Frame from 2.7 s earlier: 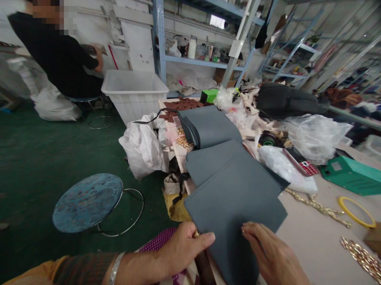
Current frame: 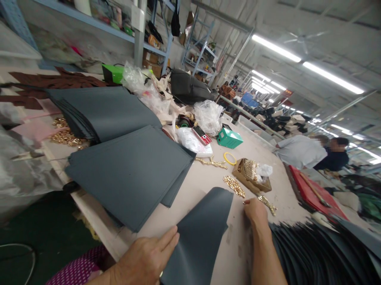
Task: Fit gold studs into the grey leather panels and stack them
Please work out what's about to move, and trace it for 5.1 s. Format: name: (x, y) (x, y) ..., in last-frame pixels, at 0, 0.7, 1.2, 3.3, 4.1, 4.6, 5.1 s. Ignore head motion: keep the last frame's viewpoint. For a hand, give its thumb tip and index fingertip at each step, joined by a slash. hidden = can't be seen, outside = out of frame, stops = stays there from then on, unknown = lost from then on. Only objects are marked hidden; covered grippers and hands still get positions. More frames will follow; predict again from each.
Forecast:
grey leather panel: (199, 237) (198, 242) (199, 239) outside hidden hidden hidden
handful of gold studs: hidden hidden hidden hidden (176, 256) (162, 252) hidden
left hand: (146, 274)/(178, 237) (156, 273)/(179, 239) (164, 273)/(174, 250) unknown
right hand: (250, 206)/(245, 204) (248, 202)/(246, 202) (177, 234)/(175, 242) outside unknown

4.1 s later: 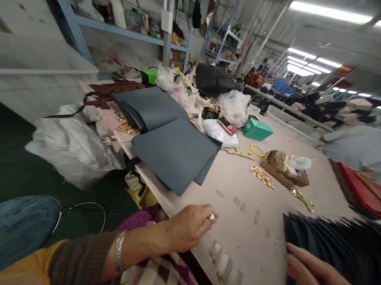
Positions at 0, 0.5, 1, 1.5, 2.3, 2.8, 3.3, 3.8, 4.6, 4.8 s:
grey leather panel: (176, 153) (176, 153) (176, 153) (176, 153) (183, 181) (185, 196) (188, 194) (228, 209) stops
handful of gold studs: (211, 216) (200, 213) hidden hidden (148, 209) hidden hidden hidden hidden hidden
left hand: (215, 219)/(219, 223) (196, 216)/(204, 205) (195, 216)/(203, 192) (191, 214)/(200, 188) (167, 202)/(170, 202) (174, 213)/(180, 206) (180, 220)/(192, 211) (192, 230)/(212, 210) (197, 234)/(212, 216) (201, 235)/(210, 218)

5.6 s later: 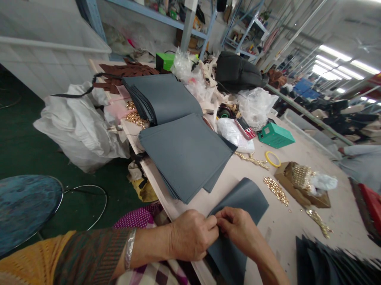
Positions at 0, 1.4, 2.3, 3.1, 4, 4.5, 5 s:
grey leather panel: (185, 154) (185, 154) (185, 154) (188, 157) (189, 199) (197, 204) (235, 227)
handful of gold studs: hidden hidden (213, 237) (149, 206) hidden hidden hidden

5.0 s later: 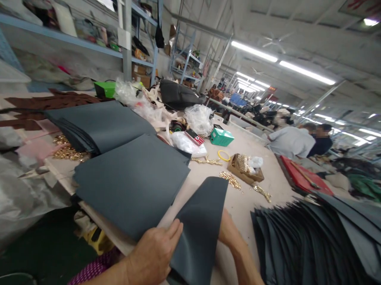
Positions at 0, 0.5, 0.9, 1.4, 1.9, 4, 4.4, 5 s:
grey leather panel: (199, 228) (199, 223) (198, 226) (196, 220) (198, 217) hidden hidden hidden
handful of gold studs: hidden hidden hidden hidden hidden (176, 250) (168, 241) (128, 251)
left hand: (157, 264)/(182, 226) (155, 266)/(180, 232) (164, 266)/(183, 234) (173, 266)/(177, 244) (173, 266)/(176, 246) (178, 261)/(184, 213) (167, 257)/(172, 209) (155, 242)/(159, 202)

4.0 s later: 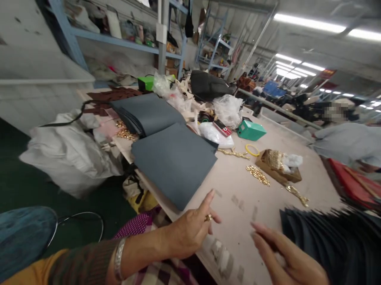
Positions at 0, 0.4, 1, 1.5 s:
grey leather panel: (174, 161) (174, 161) (174, 161) (179, 168)
handful of gold studs: (208, 218) (201, 210) (171, 208) (146, 207)
left hand: (209, 226)/(214, 191) (199, 221)/(203, 186) (190, 208)/(193, 179) (161, 201)/(162, 200)
right hand: (257, 239)/(254, 227) (203, 213)/(198, 203) (191, 197)/(190, 194) (186, 175)/(182, 178)

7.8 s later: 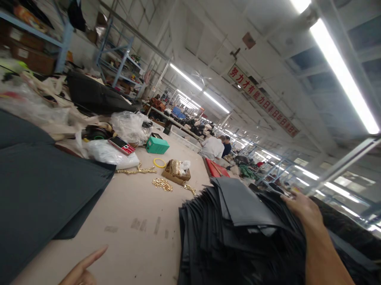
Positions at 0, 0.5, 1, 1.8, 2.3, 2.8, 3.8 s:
grey leather panel: (39, 198) (39, 198) (39, 198) (32, 269) (36, 269) (111, 253) hidden
right hand: (282, 192)/(285, 189) (100, 281)/(91, 270) unknown

